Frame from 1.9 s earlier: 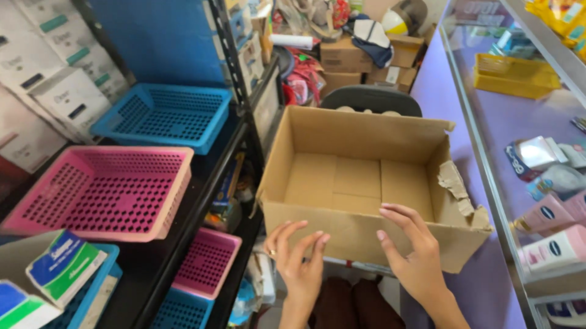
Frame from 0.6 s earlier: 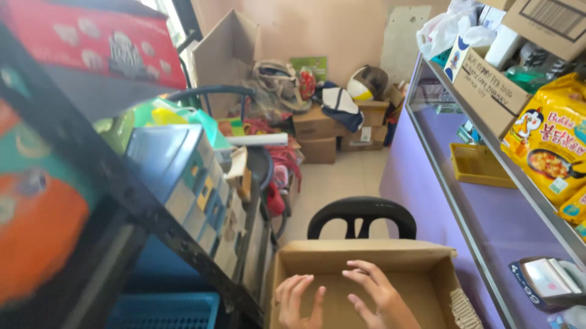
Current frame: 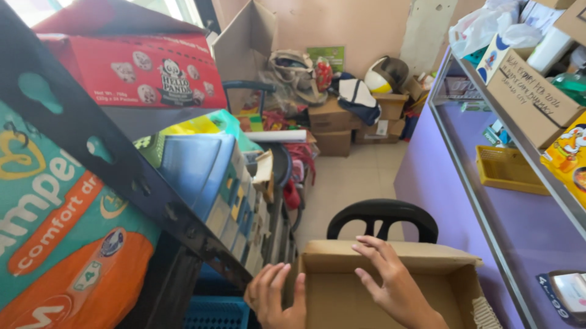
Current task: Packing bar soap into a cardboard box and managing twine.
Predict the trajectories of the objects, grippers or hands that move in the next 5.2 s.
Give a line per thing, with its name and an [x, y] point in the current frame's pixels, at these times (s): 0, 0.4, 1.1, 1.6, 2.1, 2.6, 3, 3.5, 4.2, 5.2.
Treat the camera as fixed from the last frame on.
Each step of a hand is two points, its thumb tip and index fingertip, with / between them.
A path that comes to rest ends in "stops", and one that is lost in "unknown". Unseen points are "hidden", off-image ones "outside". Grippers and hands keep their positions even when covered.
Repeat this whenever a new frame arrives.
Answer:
open cardboard box: [389, 288] [389, 288] [389, 288] [389, 288] [389, 288] [389, 288] [389, 288] [389, 288] [432, 311] outside
left hand: [303, 273]/[289, 265] [300, 288]/[281, 276] [338, 309]/[325, 295] outside outside outside outside outside outside outside
right hand: [358, 274]/[354, 248] [352, 286]/[349, 258] [364, 288]/[356, 261] [361, 312]/[347, 288] outside/[281, 320] outside/[263, 309] outside/[269, 326] outside outside outside

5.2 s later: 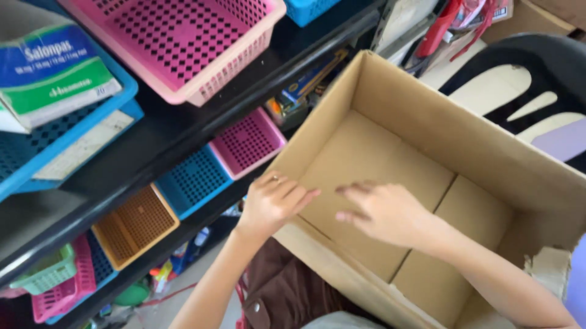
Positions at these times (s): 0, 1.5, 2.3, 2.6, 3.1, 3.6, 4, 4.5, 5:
open cardboard box: [426, 201] [431, 172] stops
white and teal Dove soap box: hidden outside outside outside outside outside [431, 80] [375, 100] [375, 109]
white and teal Dove soap box: outside outside outside outside outside outside [436, 136] [424, 117] [388, 83]
left hand: [317, 199]/[299, 200] outside outside outside outside outside [401, 81]/[422, 39] [362, 93]/[365, 79] [365, 102]/[370, 107]
right hand: [341, 221]/[340, 195] outside outside outside outside outside [440, 142]/[449, 120] [431, 123]/[443, 108] [394, 95]/[410, 78]

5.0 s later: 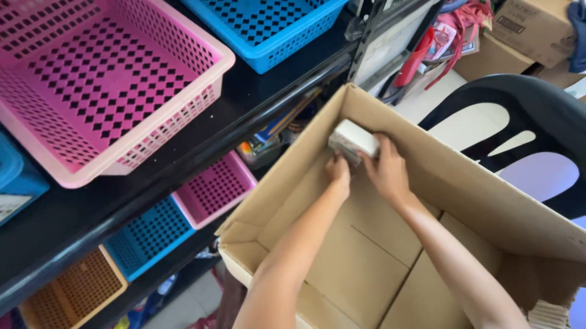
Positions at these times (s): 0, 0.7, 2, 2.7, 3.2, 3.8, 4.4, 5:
white and teal Dove soap box: [346, 155] hidden [365, 103] stops
white and teal Dove soap box: [354, 140] [350, 134] [367, 127] stops
left hand: [335, 149]/[341, 153] [345, 142]/[338, 138] outside outside outside outside outside outside
right hand: [360, 153]/[376, 136] [361, 155]/[363, 146] outside outside outside outside outside outside

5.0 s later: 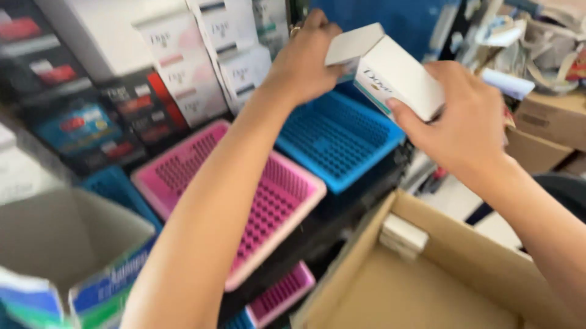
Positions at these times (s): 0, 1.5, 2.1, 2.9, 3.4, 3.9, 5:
open cardboard box: [435, 279] [435, 279] [435, 279] [435, 279] outside outside outside
white and teal Dove soap box: [398, 80] [404, 233] [409, 242] [408, 243] [401, 236] [435, 256] [435, 248]
white and teal Dove soap box: [353, 48] [400, 278] [384, 274] [393, 284] [406, 299] stops
left hand: [344, 69]/[341, 39] [397, 282]/[393, 262] [408, 247]/[384, 240] [387, 237]/[391, 239] [402, 234]/[381, 234] [428, 250]/[407, 250] [392, 255]/[383, 224]
right hand: [393, 102]/[427, 75] [413, 266]/[420, 257] [413, 301]/[412, 287] [419, 289]/[429, 268] [447, 237]/[455, 240] [488, 259]/[491, 263] [435, 253]/[426, 230]

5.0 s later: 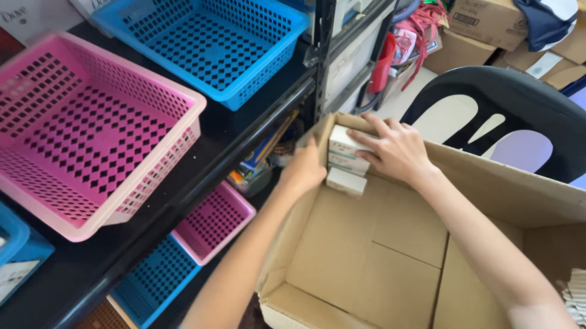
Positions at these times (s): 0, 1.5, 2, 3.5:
open cardboard box: [417, 242] [414, 207] stops
white and teal Dove soap box: [350, 143] [356, 125] hidden hidden
white and teal Dove soap box: [346, 181] [346, 163] [355, 159] [355, 159]
left hand: [321, 163]/[312, 135] [373, 167]/[340, 152] [357, 109]/[356, 107] outside
right hand: [357, 152]/[348, 131] [368, 145]/[360, 120] [363, 91]/[356, 74] outside

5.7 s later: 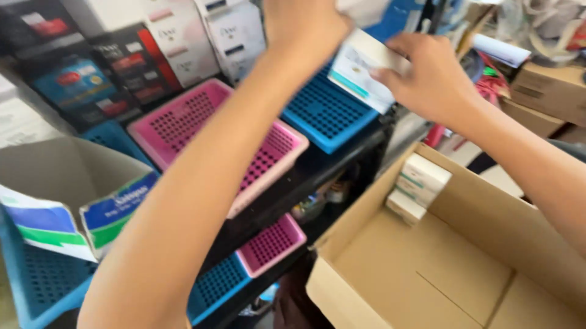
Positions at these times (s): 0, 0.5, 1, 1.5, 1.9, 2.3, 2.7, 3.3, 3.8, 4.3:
white and teal Dove soap box: [366, 71] [430, 179] [420, 184] [416, 182] [416, 182] [416, 182] [416, 182] [416, 182] hidden hidden
white and teal Dove soap box: hidden [438, 141] [437, 162] [432, 175] [419, 171] [415, 171] [416, 164] [416, 164] hidden hidden
right hand: [376, 74]/[391, 54] [430, 182]/[437, 164] [416, 198]/[419, 187] [430, 203]/[443, 179] [430, 197]/[436, 173] [429, 198]/[436, 175] [432, 193]/[437, 180] [365, 49]/[366, 26] outside outside

